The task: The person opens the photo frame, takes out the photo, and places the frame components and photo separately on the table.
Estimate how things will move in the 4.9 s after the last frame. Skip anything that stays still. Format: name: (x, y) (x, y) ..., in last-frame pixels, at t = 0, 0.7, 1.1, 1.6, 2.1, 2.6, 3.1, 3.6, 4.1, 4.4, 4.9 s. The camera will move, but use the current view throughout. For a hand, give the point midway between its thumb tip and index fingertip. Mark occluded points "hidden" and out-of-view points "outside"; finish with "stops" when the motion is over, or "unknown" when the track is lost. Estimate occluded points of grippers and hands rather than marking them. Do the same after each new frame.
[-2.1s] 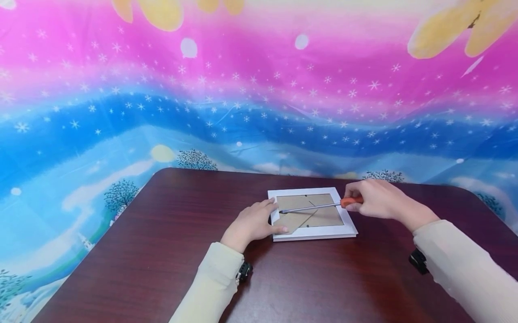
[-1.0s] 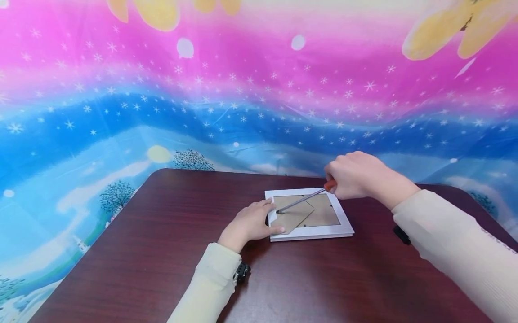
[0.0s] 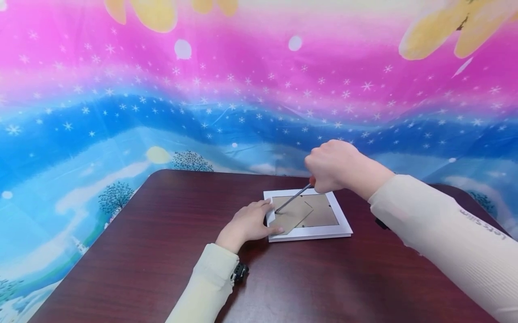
orange-handled screwdriver: (307, 188) (319, 190) (317, 189) (308, 187) (291, 191) (284, 193) (301, 183) (294, 188) (280, 198) (276, 203) (281, 198)
right hand: (325, 180) (333, 188) (332, 184) (325, 176) (301, 174) (288, 174) (313, 170) (306, 173) (285, 179) (277, 180) (288, 178)

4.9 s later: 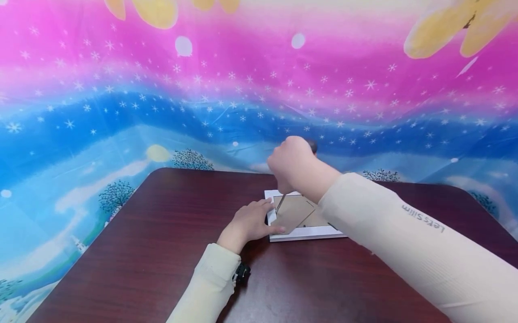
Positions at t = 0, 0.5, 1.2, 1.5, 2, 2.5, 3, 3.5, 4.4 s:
orange-handled screwdriver: (283, 197) (308, 186) (328, 193) (332, 199) (345, 203) (359, 203) (370, 202) stops
right hand: (290, 178) (324, 177) (342, 193) (347, 200) (362, 207) (376, 208) (385, 208) stops

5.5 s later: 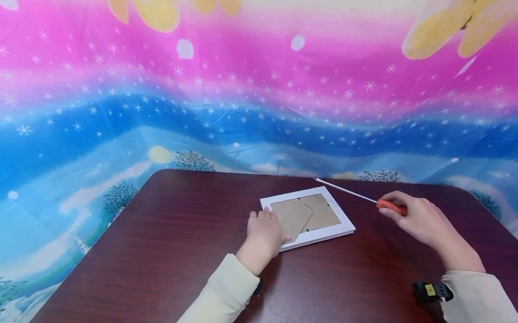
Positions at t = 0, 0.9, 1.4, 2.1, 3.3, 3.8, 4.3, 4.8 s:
left hand: (284, 225) (284, 223) (275, 213) (277, 217) (275, 223) (277, 228) (276, 223) (277, 220)

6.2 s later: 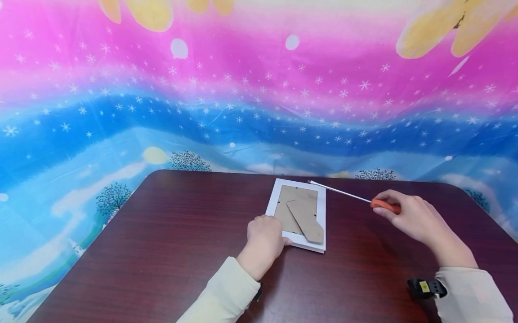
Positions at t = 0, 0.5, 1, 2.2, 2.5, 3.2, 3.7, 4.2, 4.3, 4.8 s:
orange-handled screwdriver: (363, 199) (363, 199) (362, 199) (363, 200) (362, 200) (354, 204) (344, 210) (339, 213) stops
left hand: (283, 239) (286, 239) (282, 232) (285, 224) (287, 227) (286, 223) (284, 223) unknown
right hand: (377, 205) (377, 206) (376, 206) (376, 206) (375, 206) (369, 211) (359, 215) (353, 217) stops

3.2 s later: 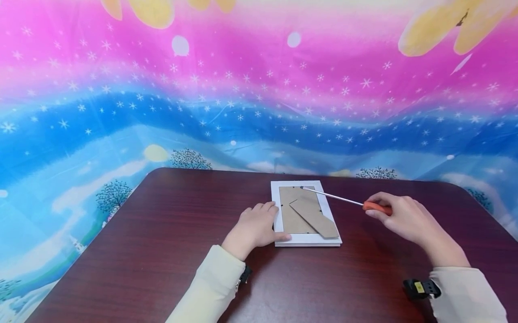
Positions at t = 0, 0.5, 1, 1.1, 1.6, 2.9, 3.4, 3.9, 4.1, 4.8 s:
orange-handled screwdriver: (355, 203) (345, 209) (340, 211) (339, 211) (336, 213) (335, 214) (335, 212) (334, 208) (334, 205) (329, 195)
right hand: (370, 209) (360, 214) (354, 215) (354, 216) (351, 217) (349, 218) (349, 217) (349, 211) (350, 209) (346, 197)

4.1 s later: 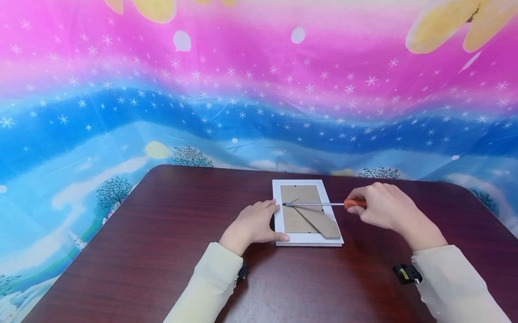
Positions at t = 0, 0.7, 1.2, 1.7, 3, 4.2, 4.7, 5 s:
orange-handled screwdriver: (337, 205) (331, 194) (324, 189) (314, 185) (324, 186) (318, 181) (307, 182) (298, 186)
right hand: (353, 208) (349, 197) (345, 188) (337, 180) (342, 183) (335, 177) (323, 173) (312, 177)

